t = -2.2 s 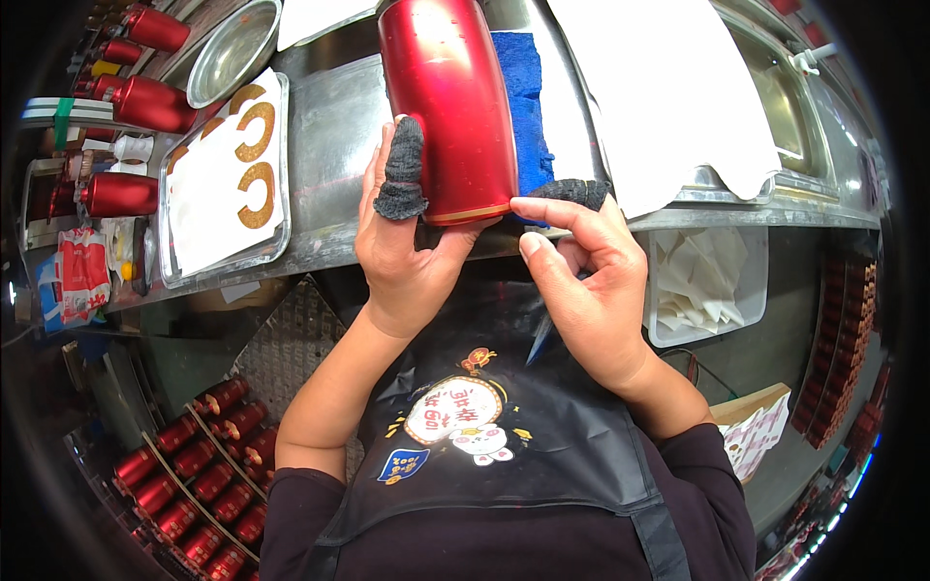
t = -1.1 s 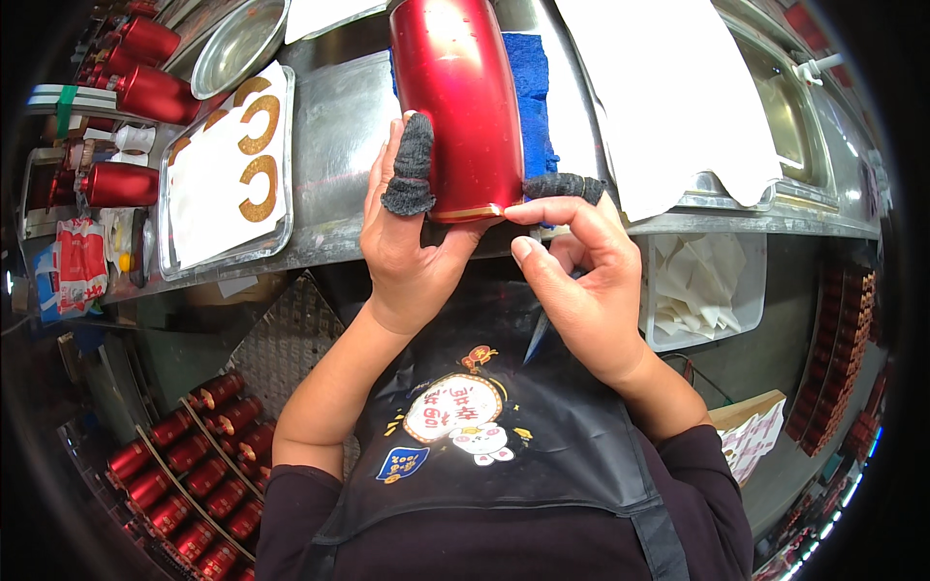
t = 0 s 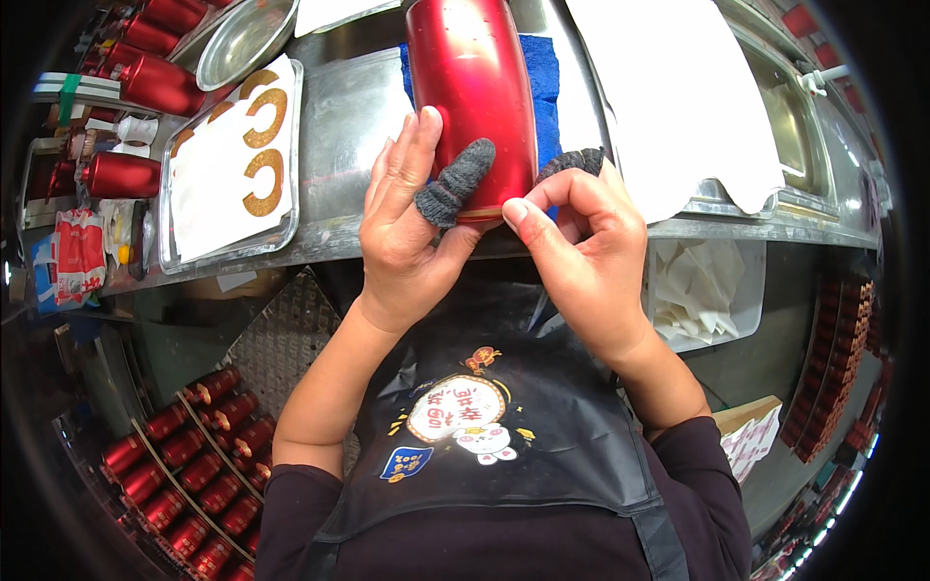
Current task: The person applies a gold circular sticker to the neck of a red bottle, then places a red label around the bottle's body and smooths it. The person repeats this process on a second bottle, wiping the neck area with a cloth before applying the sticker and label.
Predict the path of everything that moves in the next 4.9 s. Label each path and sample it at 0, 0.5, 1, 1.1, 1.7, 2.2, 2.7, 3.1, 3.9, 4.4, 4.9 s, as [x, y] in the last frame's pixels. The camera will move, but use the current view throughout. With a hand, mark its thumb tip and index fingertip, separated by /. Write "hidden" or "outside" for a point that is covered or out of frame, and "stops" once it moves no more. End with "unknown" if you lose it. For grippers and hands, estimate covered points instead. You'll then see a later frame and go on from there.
blue plastic scraper: [543, 309] [555, 309] [537, 306] [541, 305] [537, 302] [534, 300] [536, 294] [532, 300] [525, 302] [524, 305] [534, 296]
left hand: [482, 219]/[478, 156] [467, 234]/[439, 173] [456, 250]/[468, 207] [460, 245]/[482, 207] [461, 244]/[431, 196] [462, 251]/[443, 212] [458, 248]/[445, 214] [461, 249]/[453, 211] [456, 247]/[464, 209] [453, 254]/[459, 215] [464, 241]/[481, 201]
right hand: [515, 211]/[532, 218] [534, 210]/[547, 201] [510, 206]/[545, 163] [516, 203]/[542, 158] [505, 223]/[531, 156] [516, 194]/[532, 150] [520, 185]/[531, 151] [502, 203]/[534, 158] [508, 197]/[536, 154] [495, 202]/[530, 148] [528, 192]/[528, 148]

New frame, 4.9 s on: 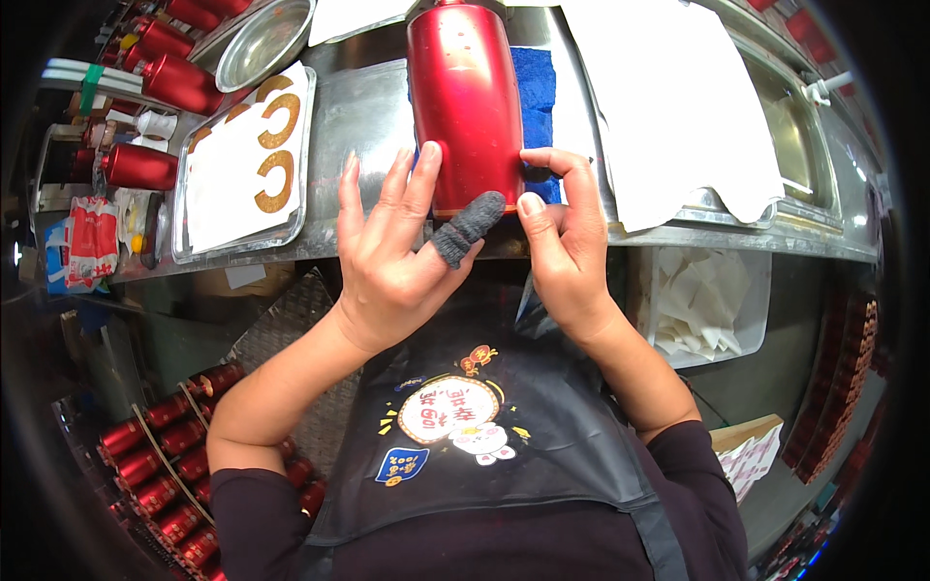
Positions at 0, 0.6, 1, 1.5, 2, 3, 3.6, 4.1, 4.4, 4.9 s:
large white paper sheet: [671, 110] [671, 110] [671, 110] [671, 110] [671, 110] [671, 110] [671, 110] [671, 110] [671, 110] [686, 78]
left hand: [462, 244]/[477, 205] [453, 256]/[468, 215] [461, 220]/[456, 157] [473, 222]/[441, 146] [467, 204]/[431, 134] [505, 198]/[500, 113] [479, 212]/[454, 142] [470, 213]/[444, 134] [488, 224]/[451, 129] [489, 225]/[445, 128]
right hand: [523, 198]/[524, 156] [564, 247]/[559, 210] [506, 271]/[504, 238] [531, 262]/[525, 230] [524, 263]/[517, 234] [528, 256]/[521, 229] [533, 259]/[521, 233] [464, 284]/[442, 261] [642, 215]/[648, 197] [616, 204]/[645, 196]

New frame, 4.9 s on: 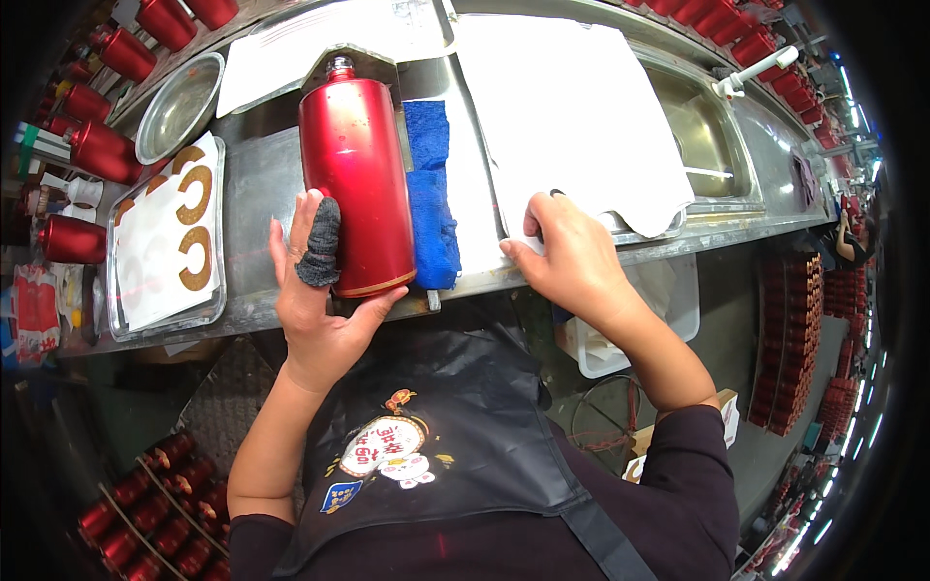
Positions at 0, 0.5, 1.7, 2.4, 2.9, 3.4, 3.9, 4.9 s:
blue plastic scraper: hidden hidden hidden [662, 200] [744, 227] [659, 353] [691, 172] [632, 73]
large white paper sheet: [567, 119] [570, 126] [568, 131] [602, 92] [727, 135] [658, 304] hidden hidden
transparent label decal with gold lettering: hidden hidden hidden hidden [611, 72] [611, 72] [611, 72] [597, 45]
left hand: [390, 286]/[335, 205] [396, 288]/[338, 207] [395, 285]/[336, 204] [397, 294]/[334, 210] [385, 290]/[331, 211] [363, 285]/[312, 207] [373, 300]/[313, 217] [417, 301]/[366, 213]
right hand: [512, 243]/[541, 231] [529, 252]/[543, 240] [541, 257]/[543, 249] [640, 120]/[672, 102] [771, 168]/[772, 157] [680, 332]/[680, 345] [679, 128]/[678, 137] [612, 12]/[620, 15]

